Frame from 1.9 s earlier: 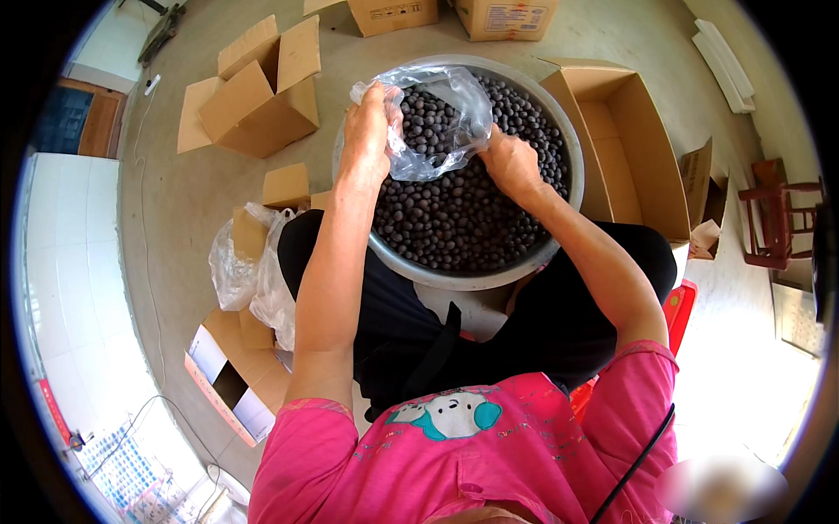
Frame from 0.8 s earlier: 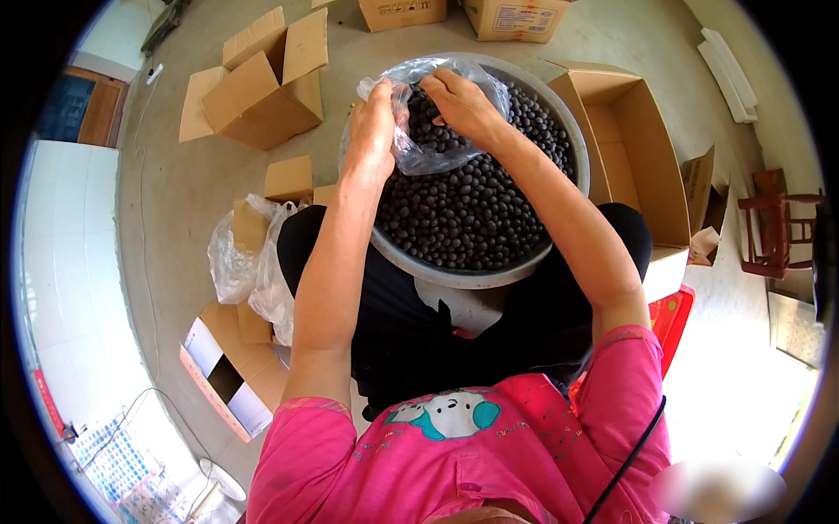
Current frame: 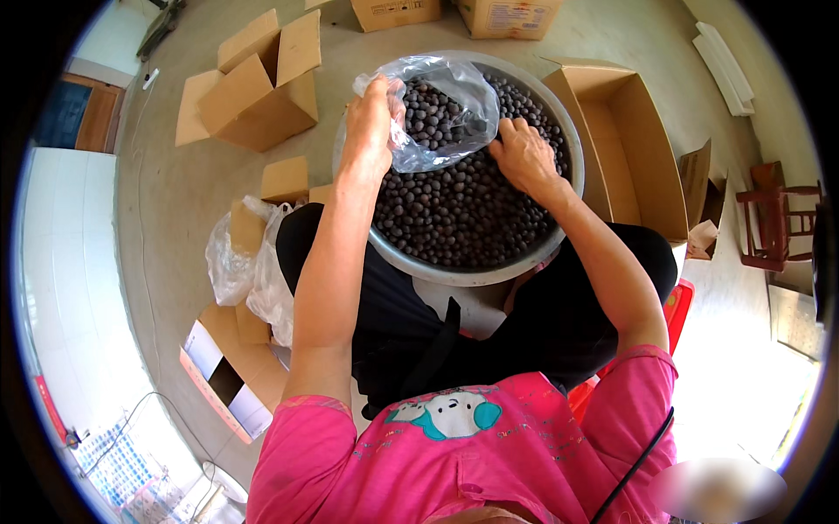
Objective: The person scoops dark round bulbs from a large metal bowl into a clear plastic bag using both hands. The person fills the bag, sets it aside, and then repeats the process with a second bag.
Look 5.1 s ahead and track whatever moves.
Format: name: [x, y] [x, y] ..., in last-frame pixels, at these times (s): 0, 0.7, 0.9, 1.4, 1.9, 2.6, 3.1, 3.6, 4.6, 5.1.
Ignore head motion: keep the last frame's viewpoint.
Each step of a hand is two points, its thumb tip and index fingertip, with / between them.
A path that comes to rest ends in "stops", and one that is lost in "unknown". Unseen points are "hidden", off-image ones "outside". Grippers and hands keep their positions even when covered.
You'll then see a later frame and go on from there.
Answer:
right hand: [490, 143]/[505, 132] [471, 150]/[482, 144] [492, 125]/[504, 124] [457, 60]/[455, 78] [432, 83]/[426, 82] [482, 144]/[494, 136] [465, 156]/[478, 143] [484, 134]/[494, 132] [440, 71]/[436, 83] [444, 195]/[452, 168]

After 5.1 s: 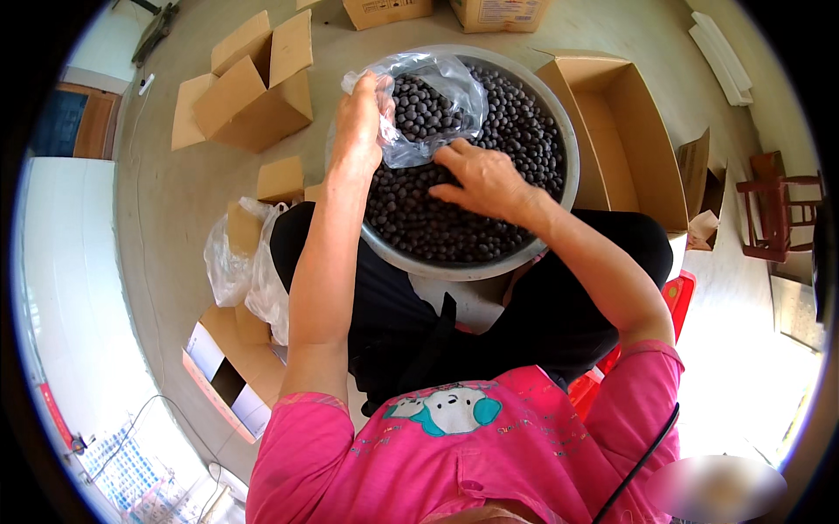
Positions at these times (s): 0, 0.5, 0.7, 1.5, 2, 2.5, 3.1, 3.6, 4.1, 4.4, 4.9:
right hand: [438, 189]/[445, 162] [428, 192]/[439, 179] [432, 184]/[444, 175] [427, 65]/[422, 83] [457, 55]/[455, 60] [484, 126]/[491, 117] [461, 147]/[474, 140] [487, 115]/[500, 118] [441, 59]/[439, 73] [446, 57]/[444, 69] [486, 126]/[494, 114]

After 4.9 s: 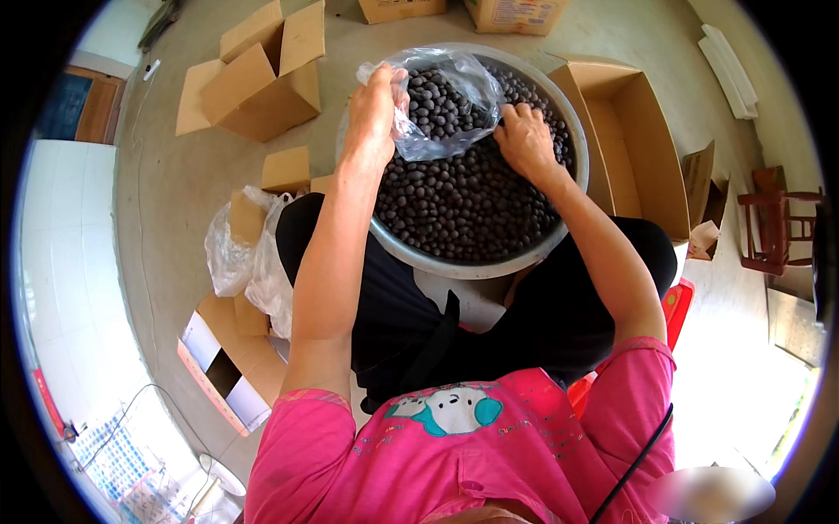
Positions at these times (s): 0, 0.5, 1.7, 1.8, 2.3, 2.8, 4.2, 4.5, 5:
right hand: [497, 126]/[505, 115] [478, 144]/[492, 135] [435, 63]/[438, 69] [429, 67]/[430, 73] [509, 102]/[514, 95] [481, 145]/[494, 136] [420, 69]/[420, 74] [471, 57]/[468, 61] [493, 132]/[504, 121]

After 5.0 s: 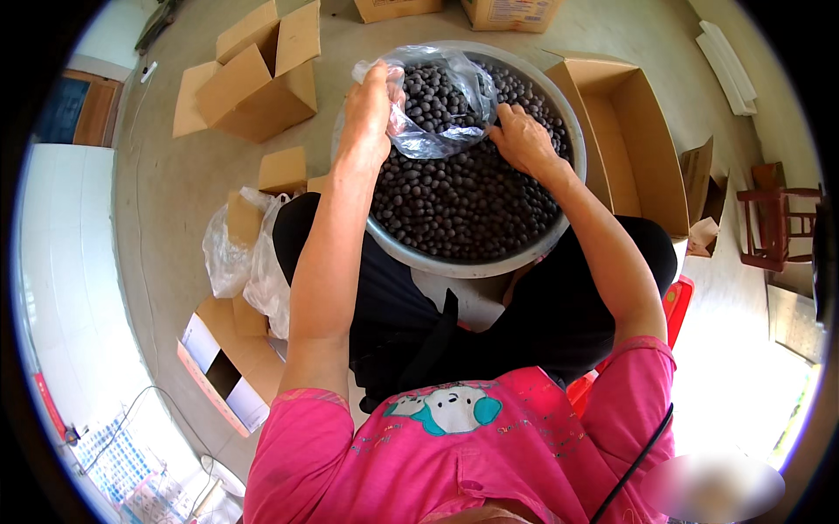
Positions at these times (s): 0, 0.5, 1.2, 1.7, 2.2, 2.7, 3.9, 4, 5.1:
left hand: [379, 64]/[402, 74] [380, 62]/[403, 74] [381, 62]/[403, 73] [374, 66]/[396, 77] [370, 64]/[392, 73] [352, 60]/[376, 69] [367, 60]/[387, 72] stops
right hand: [491, 130]/[501, 119] [476, 141]/[490, 141] [501, 88]/[513, 93] [426, 63]/[430, 52] [473, 74]/[477, 88] [497, 74]/[499, 71] [489, 66]/[495, 67] [478, 54]/[482, 57] [474, 119]/[485, 108]

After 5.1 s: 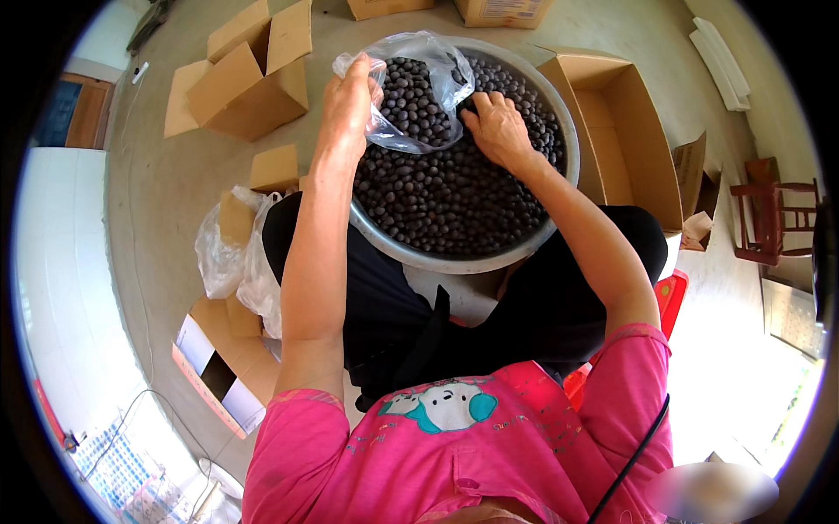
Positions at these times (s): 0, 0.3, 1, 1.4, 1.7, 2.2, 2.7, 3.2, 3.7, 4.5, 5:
right hand: [464, 115]/[475, 104] [464, 130]/[476, 125] [480, 38]/[480, 50] [411, 46]/[410, 51] [486, 65]/[492, 62] [463, 132]/[476, 126] [470, 127]/[484, 128] [444, 26]/[441, 40] [477, 46]/[478, 45] [462, 134]/[475, 129] [477, 100]/[485, 110]

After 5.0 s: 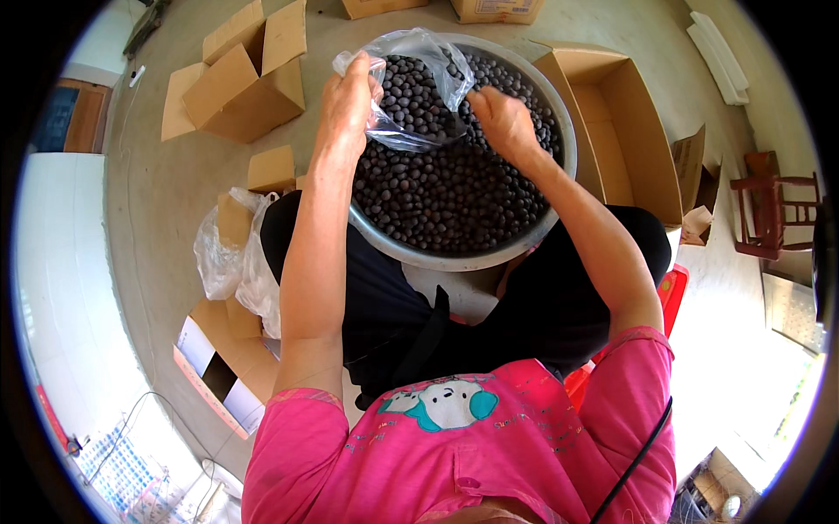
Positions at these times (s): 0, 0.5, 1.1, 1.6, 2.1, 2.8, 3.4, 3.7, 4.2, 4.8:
clear plastic bag of dark bulbs: [414, 92] [410, 97] [413, 91] [416, 91] [414, 91] [410, 98] [406, 85] [397, 85] [401, 81] [406, 105]
left hand: [361, 57]/[381, 70] [361, 58]/[372, 80] [359, 57]/[377, 71] [363, 58]/[384, 69] [361, 59]/[382, 69] [362, 60]/[373, 89] [350, 60]/[362, 68] [276, 55]/[297, 44] [276, 39]/[298, 42] [363, 23]/[371, 8]
right hand: [471, 97]/[481, 106] [411, 39]/[402, 53] [474, 105]/[480, 95] [462, 133]/[472, 126] [465, 123]/[478, 125] [386, 69]/[397, 64] [471, 17]/[459, 31] [474, 1]/[459, 24] [506, 3]/[489, 20] [462, 27]/[456, 35]

